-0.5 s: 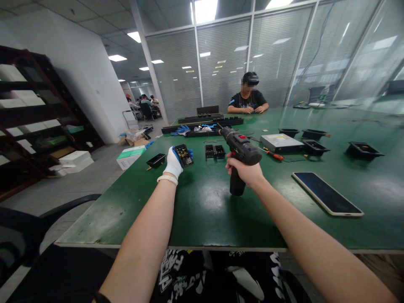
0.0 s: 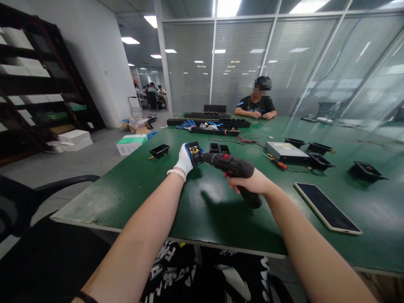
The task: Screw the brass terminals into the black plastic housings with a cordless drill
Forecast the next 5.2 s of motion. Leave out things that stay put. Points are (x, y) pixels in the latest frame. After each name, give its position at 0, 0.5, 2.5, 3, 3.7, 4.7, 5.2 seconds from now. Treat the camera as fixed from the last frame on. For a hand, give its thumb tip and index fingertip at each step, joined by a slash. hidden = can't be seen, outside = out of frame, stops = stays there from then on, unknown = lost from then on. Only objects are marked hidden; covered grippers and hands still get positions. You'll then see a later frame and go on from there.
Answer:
black cordless drill: (236, 169) (233, 171) (219, 184) (217, 185) (220, 183) stops
left hand: (188, 143)/(196, 143) (188, 144)/(197, 145) (194, 148)/(197, 147) stops
right hand: (230, 185)/(227, 177) (226, 186)/(225, 181) (224, 195)/(225, 189) (222, 196)/(222, 189) (224, 196)/(225, 192) stops

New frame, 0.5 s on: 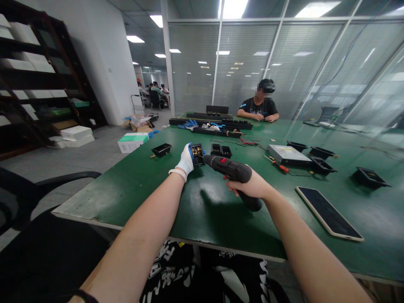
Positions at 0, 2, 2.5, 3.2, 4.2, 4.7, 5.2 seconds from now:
black cordless drill: (235, 173) (220, 185) stops
right hand: (228, 188)/(227, 182) (225, 196)/(226, 191) (223, 198)/(223, 191) (225, 197)/(227, 193) stops

